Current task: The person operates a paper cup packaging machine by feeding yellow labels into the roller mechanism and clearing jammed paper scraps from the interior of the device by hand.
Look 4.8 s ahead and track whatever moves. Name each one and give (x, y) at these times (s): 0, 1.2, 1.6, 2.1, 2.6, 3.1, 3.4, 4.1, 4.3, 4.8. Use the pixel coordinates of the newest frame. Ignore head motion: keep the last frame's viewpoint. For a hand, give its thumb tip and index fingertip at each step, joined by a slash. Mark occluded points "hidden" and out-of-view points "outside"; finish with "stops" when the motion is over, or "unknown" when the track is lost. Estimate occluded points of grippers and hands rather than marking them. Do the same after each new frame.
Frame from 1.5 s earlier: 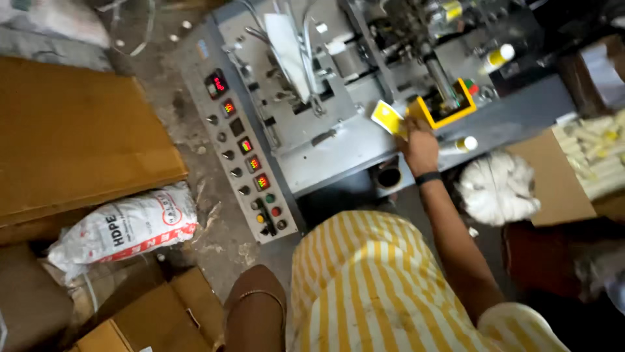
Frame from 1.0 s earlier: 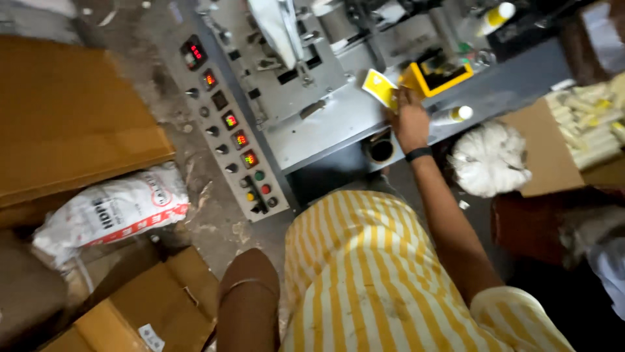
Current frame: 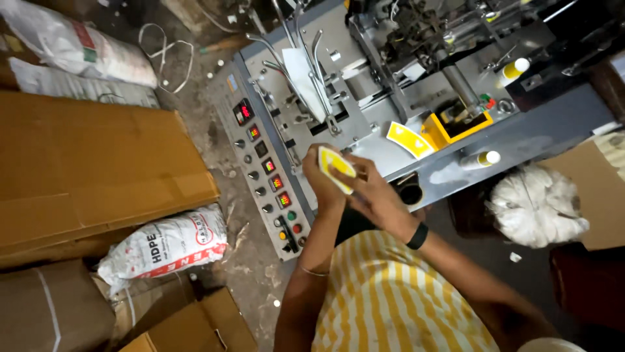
stack of yellow paper cup blanks: (337, 168) (356, 174) (354, 161) (362, 171) (356, 173) (367, 157) (347, 171) (357, 174) (356, 173) (347, 164)
left hand: (311, 151)/(331, 155) (346, 191)/(347, 178) (336, 142)/(346, 142) (355, 155)/(354, 183) (348, 189)/(350, 173) (357, 157)/(357, 143) (322, 145)/(342, 159) (349, 188)/(351, 173) (348, 186)/(350, 170) (319, 138)/(338, 149)
right hand: (345, 199)/(332, 169) (414, 153)/(416, 137) (360, 187)/(355, 156) (345, 216)/(352, 207) (384, 163)/(384, 149) (375, 177)/(378, 144) (352, 192)/(364, 154) (377, 162)/(378, 146) (410, 149)/(412, 132) (353, 187)/(354, 151)

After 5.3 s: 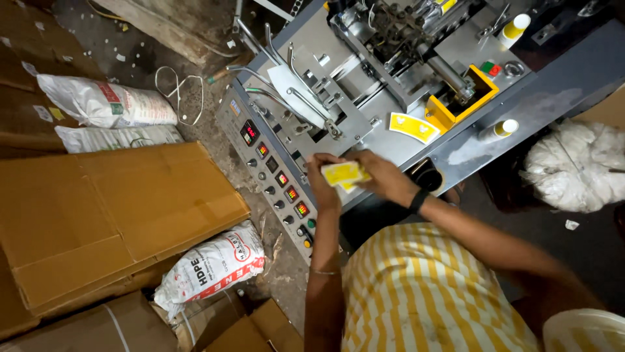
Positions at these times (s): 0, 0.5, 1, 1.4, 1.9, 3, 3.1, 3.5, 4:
stack of yellow paper cup blanks: (345, 175) (366, 170) (345, 172) (340, 181) (365, 168) (359, 169) (365, 167) (366, 168) (355, 180)
left hand: (319, 159)/(335, 163) (361, 184)/(358, 167) (315, 154)/(335, 156) (320, 160)/(334, 166) (358, 185)/(358, 168) (347, 172)/(344, 164) (357, 183)/(352, 170) (363, 171)/(352, 150) (331, 153)/(353, 172)
right hand: (356, 187)/(351, 166) (418, 139)/(417, 119) (353, 199)/(352, 161) (352, 201)/(348, 170) (418, 142)/(418, 123) (376, 171)/(365, 152) (383, 163)/(379, 143) (402, 148)/(400, 128) (349, 207)/(353, 173)

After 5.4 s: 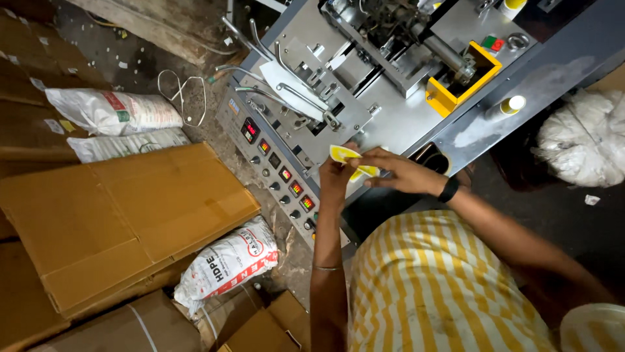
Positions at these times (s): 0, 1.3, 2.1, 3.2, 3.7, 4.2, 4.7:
stack of yellow paper cup blanks: (353, 162) (367, 165) (350, 176) (357, 170) (298, 150) (278, 81) (278, 81)
left hand: (357, 160)/(353, 147) (367, 175)/(353, 158) (363, 182)/(342, 164) (360, 181)/(346, 163) (307, 184)/(280, 176) (307, 175)/(294, 171) (301, 107)/(289, 112)
right hand: (367, 183)/(351, 162) (374, 171)/(362, 149) (360, 193)/(341, 158) (369, 180)/(356, 151) (332, 162)/(314, 153) (305, 95)/(288, 83) (412, 125)/(394, 111)

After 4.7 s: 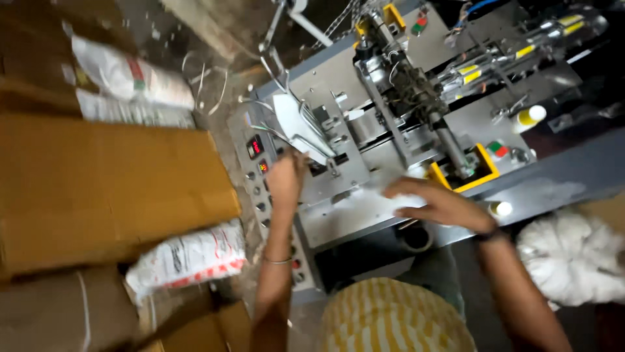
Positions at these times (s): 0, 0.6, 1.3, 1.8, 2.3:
left hand: (307, 153)/(294, 153) (308, 154)/(303, 162) (317, 169)/(306, 169) (344, 189)/(342, 189) (508, 131)/(491, 121)
right hand: (401, 210)/(389, 192) outside unknown

